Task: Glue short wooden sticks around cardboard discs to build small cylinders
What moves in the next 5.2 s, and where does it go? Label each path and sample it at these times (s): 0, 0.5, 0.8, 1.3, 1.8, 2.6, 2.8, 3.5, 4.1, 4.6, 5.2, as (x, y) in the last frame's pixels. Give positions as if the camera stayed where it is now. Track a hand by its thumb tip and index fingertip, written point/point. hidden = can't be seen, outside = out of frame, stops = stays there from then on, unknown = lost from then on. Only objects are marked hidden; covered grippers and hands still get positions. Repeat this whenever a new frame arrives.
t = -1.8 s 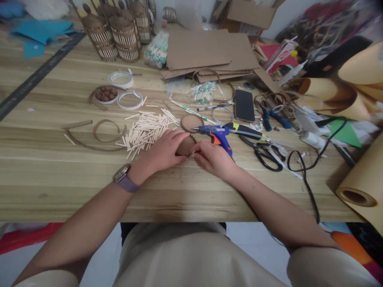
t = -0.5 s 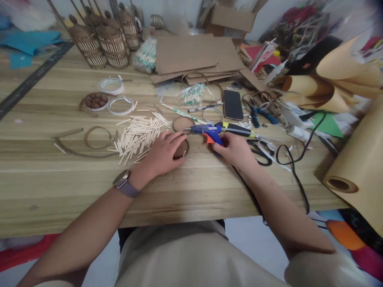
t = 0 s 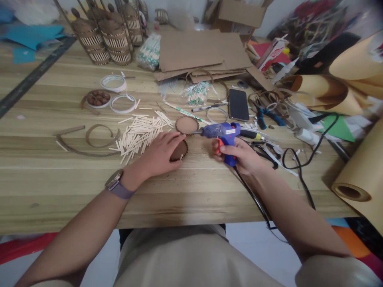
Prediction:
blue hot glue gun: (225, 133) (225, 147) (221, 155) (216, 159) stops
left hand: (178, 159)/(185, 137) (180, 159)/(191, 148) (180, 159)/(190, 149) (179, 159)/(190, 150) (180, 159)/(190, 149) (180, 159)/(190, 149) (181, 159)/(190, 149) (181, 159)/(190, 149) (181, 160)/(190, 148) (181, 160)/(191, 149) (181, 159)/(190, 144)
right hand: (218, 149)/(217, 148) (215, 159)/(214, 158) (210, 163)/(211, 164) (208, 165)/(207, 163) stops

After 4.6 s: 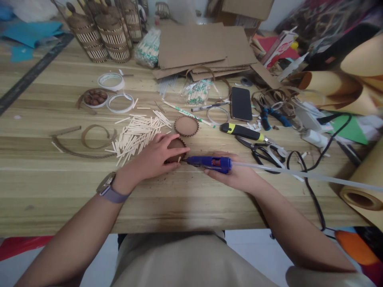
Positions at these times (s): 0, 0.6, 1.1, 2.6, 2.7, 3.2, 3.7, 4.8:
blue hot glue gun: (213, 163) (213, 164) (213, 162) hidden (228, 141) stops
short wooden stick: hidden hidden hidden (175, 142) (178, 146) (187, 155) (183, 158) (181, 158)
left hand: (179, 162)/(189, 151) (179, 162)/(189, 146) (179, 163)/(185, 143) (175, 148)/(184, 131) (180, 152)/(185, 130) (177, 167)/(178, 129) (176, 164)/(180, 133) (177, 164)/(180, 136)
right hand: (205, 170)/(206, 169) (204, 170)/(205, 168) (203, 169)/(206, 167) (185, 149)/(178, 146) (178, 152)/(174, 150) (188, 156)/(188, 157) (184, 158)/(183, 159) (183, 157)/(183, 161)

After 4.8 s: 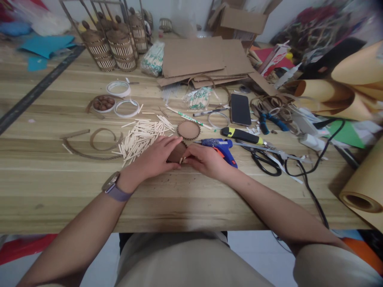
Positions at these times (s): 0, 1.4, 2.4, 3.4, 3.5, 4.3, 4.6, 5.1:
blue hot glue gun: (221, 147) (232, 135) (218, 164) (215, 166) (215, 166) (214, 166) (214, 166) (226, 144)
left hand: (179, 166)/(183, 139) (179, 162)/(184, 140) (180, 162)/(183, 140) (179, 161)/(184, 140) (179, 161)/(185, 140) (180, 161)/(185, 141) (180, 161)/(184, 141) (184, 174)/(185, 142)
right hand: (186, 159)/(186, 163) (226, 150)/(229, 148) (208, 171)/(208, 171) (206, 173)/(212, 176) (206, 173)/(211, 176) (205, 173)/(209, 176) (205, 174)/(209, 176) (219, 146)/(216, 152)

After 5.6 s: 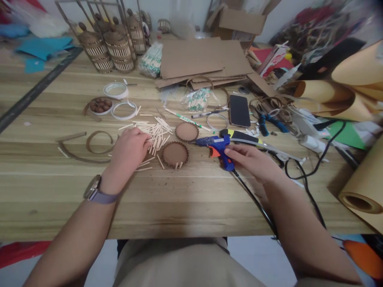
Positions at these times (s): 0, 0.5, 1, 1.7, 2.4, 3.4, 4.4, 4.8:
blue hot glue gun: (220, 146) (220, 144) (220, 144) (220, 144) (220, 144) (217, 148) (239, 137) (222, 156)
cardboard disc with sticks on its rim: (175, 155) (175, 155) (175, 155) (177, 155) (177, 156) (179, 157) (184, 163) (175, 154)
short wooden stick: (181, 165) (181, 165) (181, 165) (181, 165) (181, 164) (179, 167) (182, 173) (174, 163)
short wooden stick: hidden (167, 139) (183, 151) (188, 164) (184, 163) (182, 167) (185, 174) (178, 163)
left hand: (149, 141)/(149, 143) (165, 141)/(165, 142) (180, 154)/(180, 155) (179, 172)/(179, 140) (180, 170)/(181, 143) (178, 168)/(183, 142) (182, 175)/(190, 150) (174, 164)/(176, 139)
right hand: (221, 150)/(221, 158) (213, 149)/(210, 147) (182, 152)/(176, 150) (188, 162)/(185, 165) (183, 161)/(184, 165) (217, 154)/(226, 158) (218, 148)/(222, 147) (209, 166)/(212, 168)

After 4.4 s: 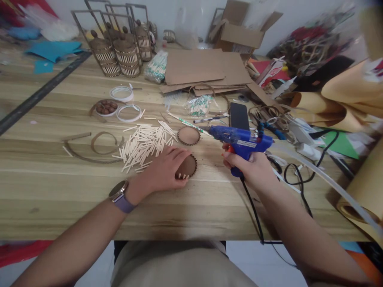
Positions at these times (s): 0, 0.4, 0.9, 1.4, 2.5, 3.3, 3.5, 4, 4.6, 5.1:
blue hot glue gun: (241, 143) (224, 160) (212, 170) (211, 171) (211, 171) (224, 151) (220, 151) (217, 153) stops
cardboard disc with sticks on its rim: (186, 166) (177, 157) stops
short wooden stick: (184, 176) (176, 166) stops
short wooden stick: (187, 177) (180, 166) stops
short wooden stick: hidden hidden hidden hidden hidden hidden hidden (163, 137) (188, 157) (184, 167)
left hand: (183, 178)/(192, 154) (176, 167)/(179, 143) (177, 167)/(181, 144) (176, 167)/(181, 144) (176, 166)/(181, 145) (159, 138)/(159, 129) (153, 146)/(151, 144) (164, 139)/(165, 139) (178, 149)/(176, 143) (176, 173)/(178, 142)
right hand: (220, 152)/(223, 152) (211, 170)/(214, 172) (201, 177)/(204, 179) (200, 178)/(203, 177) (199, 178)/(204, 178) (224, 154)/(224, 163) (220, 156)/(224, 166) (219, 152)/(217, 154) (187, 160)/(184, 152) (187, 165)/(183, 166)

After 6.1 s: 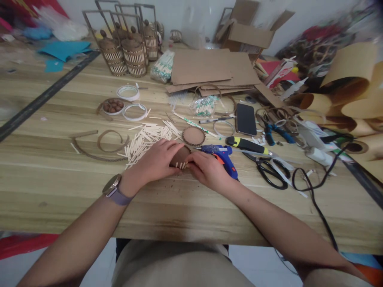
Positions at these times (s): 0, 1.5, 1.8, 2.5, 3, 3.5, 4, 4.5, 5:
blue hot glue gun: (222, 153) (222, 153) (222, 153) (222, 153) (222, 153) (222, 153) (222, 153) (224, 153) (219, 164)
cardboard disc with sticks on its rim: (180, 157) (185, 183) (187, 190) (192, 187) (181, 171) (181, 173) (178, 173) (183, 169) (169, 172)
pile of short wooden sticks: (146, 137) (157, 134) (170, 135) (160, 128) (164, 128) stops
short wooden stick: hidden hidden hidden hidden (211, 162) (216, 168) (200, 154) (204, 152) (204, 152)
left hand: (180, 169)/(184, 146) (195, 154)/(190, 132) (172, 151)/(174, 132) (187, 154)/(194, 141) (183, 151)/(186, 136) (183, 187)/(187, 152) (177, 184)/(185, 157) (183, 181)/(190, 155) (169, 181)/(175, 156)
right hand: (189, 163)/(185, 166) (196, 200)/(193, 205) (198, 208)/(197, 213) (200, 203)/(199, 209) (186, 185)/(186, 188) (214, 176)/(218, 179) (198, 175)/(195, 175) (224, 164)/(229, 163) (221, 176)/(226, 174)

